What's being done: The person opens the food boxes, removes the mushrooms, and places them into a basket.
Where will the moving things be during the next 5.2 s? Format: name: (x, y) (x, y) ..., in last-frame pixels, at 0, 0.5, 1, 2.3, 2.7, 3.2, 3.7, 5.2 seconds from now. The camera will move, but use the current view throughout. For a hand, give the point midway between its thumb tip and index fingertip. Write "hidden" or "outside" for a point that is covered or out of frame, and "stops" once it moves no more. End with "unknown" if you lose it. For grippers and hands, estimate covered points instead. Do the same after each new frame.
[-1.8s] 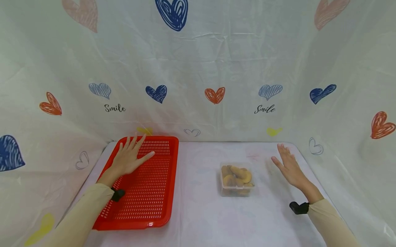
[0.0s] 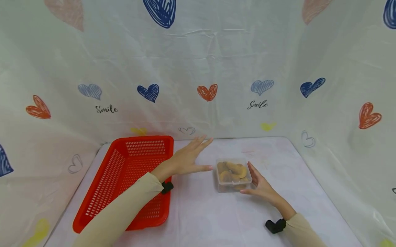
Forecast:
clear plastic food box lid: (233, 171) (233, 171) (233, 171) (234, 170) (234, 169) (233, 168) (233, 164) (228, 146)

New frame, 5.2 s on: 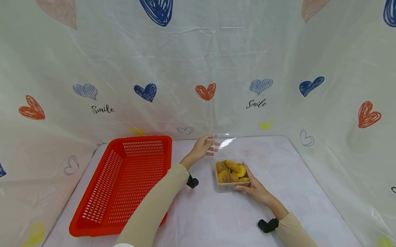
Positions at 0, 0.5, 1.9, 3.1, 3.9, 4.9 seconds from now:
yellow-brown mushroom: (235, 167) (235, 167) (235, 167) (236, 168) (238, 162) (217, 149)
left hand: (214, 138) (211, 144) (226, 147) (237, 170) (239, 164) (216, 149)

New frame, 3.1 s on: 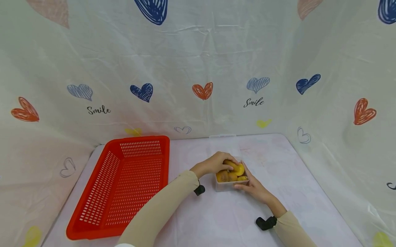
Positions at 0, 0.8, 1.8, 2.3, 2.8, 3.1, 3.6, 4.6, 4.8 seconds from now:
yellow-brown mushroom: (235, 167) (236, 161) (214, 148) (195, 143) (172, 143) (159, 147) (143, 155) (136, 165) (136, 167)
left hand: (235, 169) (237, 163) (214, 149) (194, 142) (170, 143) (156, 147) (141, 155) (135, 164) (133, 160)

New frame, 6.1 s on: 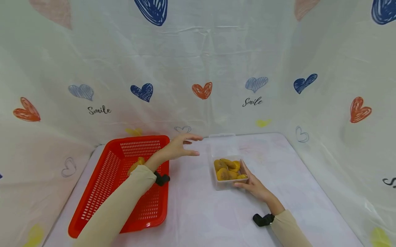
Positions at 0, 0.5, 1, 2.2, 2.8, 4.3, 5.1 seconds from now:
yellow-brown mushroom: (223, 174) (223, 174) (223, 174) (223, 173) (223, 172) (224, 170) (226, 165)
left hand: (199, 147) (222, 166) (225, 174) (224, 179) (224, 178) (227, 171) (229, 163)

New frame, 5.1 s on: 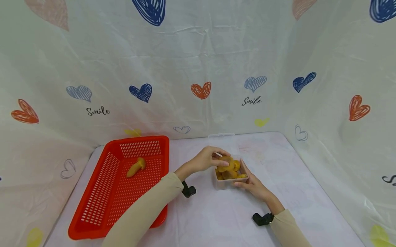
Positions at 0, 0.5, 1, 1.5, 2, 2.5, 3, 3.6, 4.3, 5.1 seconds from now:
yellow-brown mushroom: (226, 165) (221, 158) (197, 156) (167, 152) (148, 159) (146, 168) (148, 171) (153, 174) stops
left hand: (228, 162) (222, 156) (197, 152) (166, 148) (146, 154) (145, 162) (146, 163) (160, 149) (201, 147) (221, 162)

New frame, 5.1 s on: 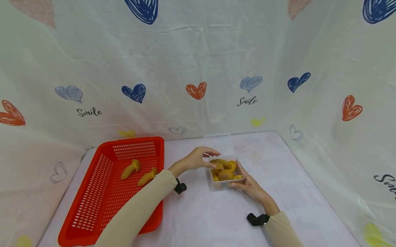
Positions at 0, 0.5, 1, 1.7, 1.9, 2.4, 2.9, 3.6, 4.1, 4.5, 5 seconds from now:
yellow-brown mushroom: (217, 166) (216, 166) (217, 166) (215, 162) (215, 160) (204, 152) (176, 145) (143, 147) (138, 161) (137, 165) (139, 168)
left hand: (217, 163) (218, 167) (219, 169) (216, 162) (215, 159) (203, 151) (173, 144) (138, 145) (132, 158) (131, 163) (131, 166)

